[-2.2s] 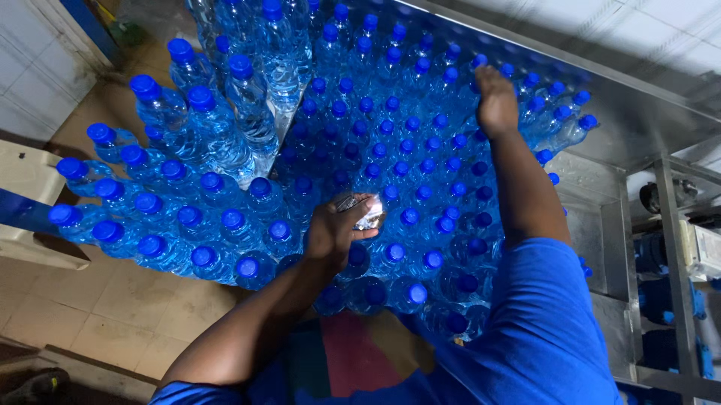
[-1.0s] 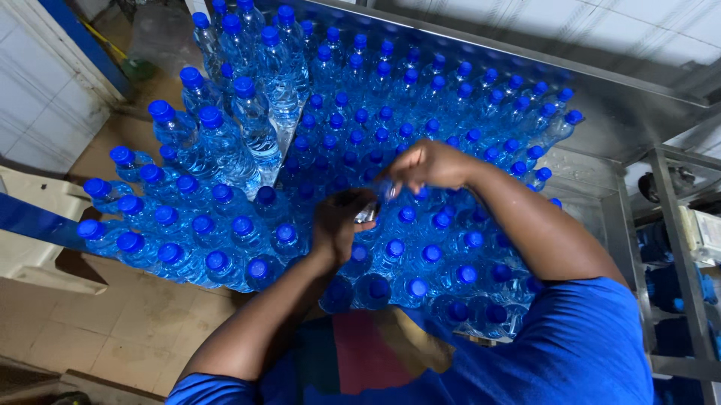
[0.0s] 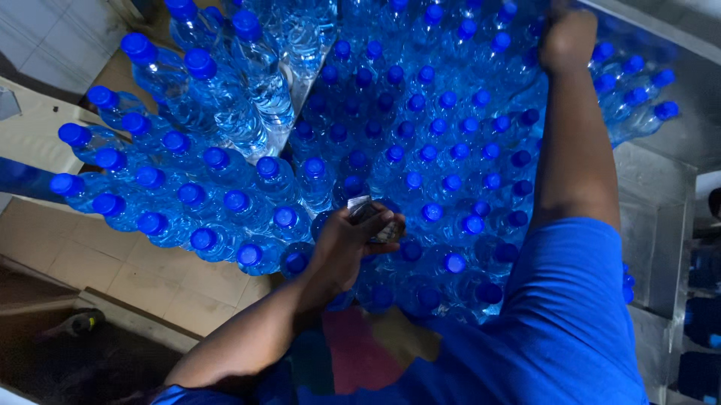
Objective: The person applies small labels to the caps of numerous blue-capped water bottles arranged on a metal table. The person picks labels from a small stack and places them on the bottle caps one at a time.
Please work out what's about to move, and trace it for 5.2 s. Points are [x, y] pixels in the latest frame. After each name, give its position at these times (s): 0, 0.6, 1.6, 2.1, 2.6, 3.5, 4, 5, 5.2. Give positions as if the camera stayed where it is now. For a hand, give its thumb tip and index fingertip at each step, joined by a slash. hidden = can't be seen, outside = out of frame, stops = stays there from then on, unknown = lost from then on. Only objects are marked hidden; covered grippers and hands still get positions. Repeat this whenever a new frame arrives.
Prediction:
stack of clear plastic labels: [373, 218] [369, 217] [391, 267] [406, 274] [375, 274] [282, 190] [295, 185] [303, 163] [307, 162]
left hand: [392, 218]/[390, 218] [384, 218]/[385, 217] [409, 300]/[412, 279] [429, 300]/[421, 285] [391, 295]/[391, 284] [289, 196]/[308, 190] [305, 185]/[319, 187] [319, 165]/[320, 160] [323, 167]/[323, 162]

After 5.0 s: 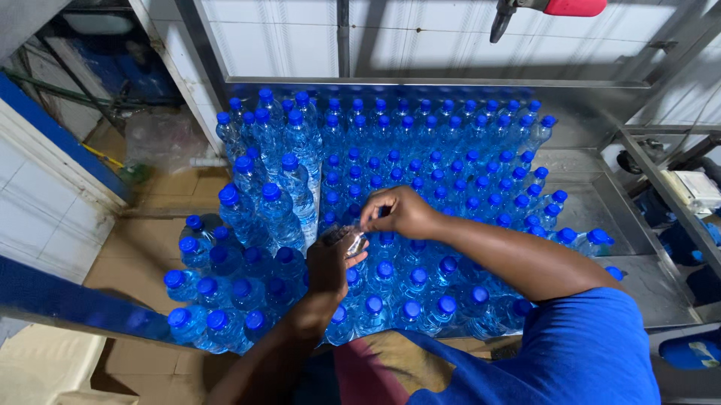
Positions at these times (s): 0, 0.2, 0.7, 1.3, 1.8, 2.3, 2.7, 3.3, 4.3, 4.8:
stack of clear plastic labels: [345, 240] [347, 238] [357, 246] [362, 243] [362, 246] [362, 245] [363, 248] [354, 255] [358, 258] [354, 252]
left hand: [357, 236]/[355, 234] [361, 236]/[357, 235] [366, 246]/[372, 244] [371, 241]/[377, 241] [371, 243]/[378, 242] [372, 243]/[377, 242] [371, 248]/[378, 245] [363, 253]/[369, 251] stops
right hand: [362, 238]/[359, 230] [378, 219]/[360, 221] [427, 100]/[422, 96] [426, 83]/[426, 86] [424, 91]/[424, 93] [417, 98]/[424, 81] [404, 107]/[417, 82] [432, 99]/[413, 88] [410, 115]/[426, 98] [399, 99]/[422, 84]

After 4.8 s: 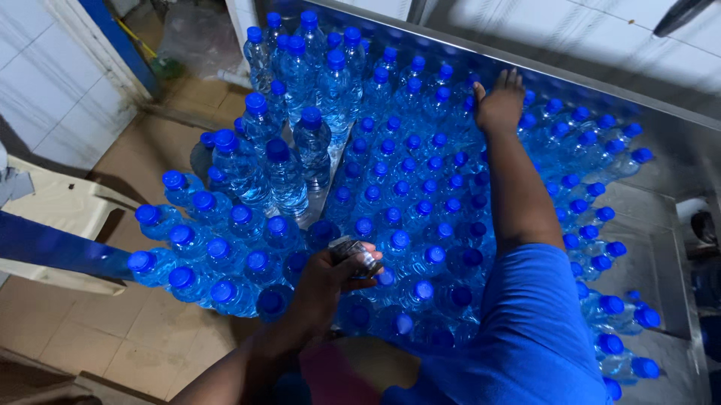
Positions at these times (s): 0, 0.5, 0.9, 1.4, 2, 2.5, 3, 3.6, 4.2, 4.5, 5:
stack of clear plastic labels: [354, 255] [332, 243] [337, 252] [335, 250] [340, 245] [342, 246] [322, 232] [328, 224] [313, 229] [317, 230] [342, 254]
left hand: [366, 259]/[375, 253] [350, 240]/[348, 236] [357, 264]/[355, 251] [352, 264]/[352, 250] [348, 251]/[356, 247] [349, 253]/[353, 241] [330, 235]/[332, 228] [337, 236]/[333, 226] [330, 234]/[327, 228] [334, 233]/[331, 228] [360, 252]/[354, 249]
right hand: [468, 77]/[503, 65] [357, 234]/[361, 211] [360, 257]/[364, 248] [375, 277]/[350, 269] [476, 88]/[467, 84] [465, 124]/[466, 83] [385, 140]/[387, 134] [345, 237]/[348, 229] [334, 254]/[334, 245] [347, 248]/[335, 243] [471, 67]/[479, 67]

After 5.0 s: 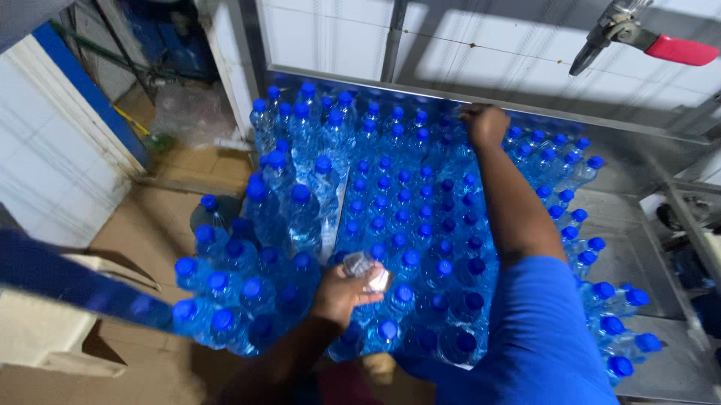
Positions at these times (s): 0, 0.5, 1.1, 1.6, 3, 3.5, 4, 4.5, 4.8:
stack of clear plastic labels: [366, 271] [375, 271] [372, 274] [353, 252] [343, 255] [344, 257] [332, 250] stops
left hand: [383, 267]/[376, 266] [388, 272]/[386, 270] [387, 275]/[385, 271] [359, 250]/[355, 245] [358, 254]/[352, 252] [359, 259]/[351, 257] [353, 247]/[348, 244] [349, 254]/[348, 247] [346, 254]/[340, 247]
right hand: [449, 106]/[455, 106] [450, 100]/[441, 98] [431, 104]/[439, 106] [374, 218]/[365, 211] [424, 127]/[422, 125] [419, 117]/[422, 112] [366, 251]/[356, 228] [354, 253]/[352, 247] [370, 252]/[350, 257]

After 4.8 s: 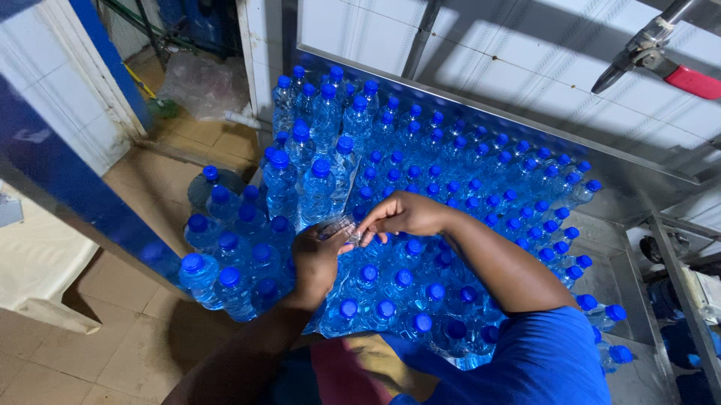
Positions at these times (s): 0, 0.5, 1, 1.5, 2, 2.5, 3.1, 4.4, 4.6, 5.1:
stack of clear plastic labels: [339, 231] [348, 237] [347, 240] [344, 245] [348, 241] [344, 224] stops
left hand: [353, 233]/[347, 227] [364, 238]/[353, 232] [362, 241]/[361, 236] [362, 245]/[359, 242] [367, 241]/[359, 238] [367, 230]/[362, 223] [358, 234]/[356, 230] [350, 226]/[345, 224] stops
right hand: [378, 233]/[358, 235] [442, 84]/[443, 86] [440, 106]/[435, 105] [444, 90]/[446, 95] [405, 117]/[432, 95] [365, 228]/[364, 222] [402, 176]/[381, 172] [359, 227]/[353, 207] [355, 225]/[352, 216] [370, 223]/[361, 221]

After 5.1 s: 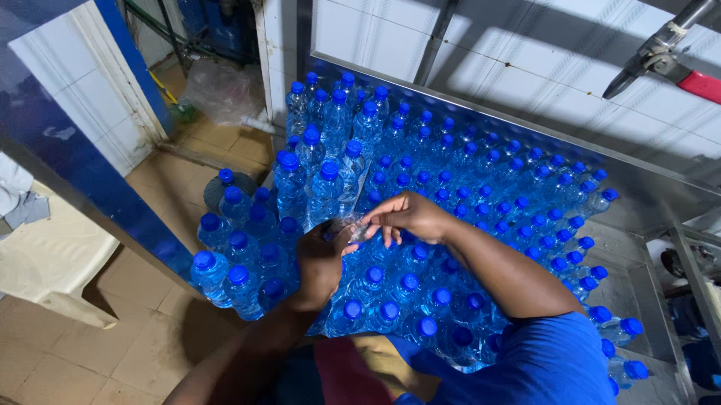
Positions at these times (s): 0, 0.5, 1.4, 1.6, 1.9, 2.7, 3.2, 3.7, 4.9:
stack of clear plastic labels: [344, 230] [339, 236] [330, 236] [330, 230] [340, 228] [336, 237] [336, 239] [337, 235] [333, 234]
left hand: [358, 231]/[354, 228] [352, 236]/[346, 234] [343, 234]/[341, 234] [349, 227]/[346, 225] [354, 230]/[351, 228] [350, 236]/[345, 238] [347, 237]/[346, 238] [352, 232]/[350, 231] [352, 232]/[347, 232]
right hand: [373, 227]/[364, 225] [398, 117]/[397, 111] [376, 136]/[386, 138] [353, 236]/[351, 214] [360, 225]/[356, 211] [427, 104]/[427, 104] [420, 97]/[423, 105] [422, 103]/[425, 94] [377, 222]/[357, 214]

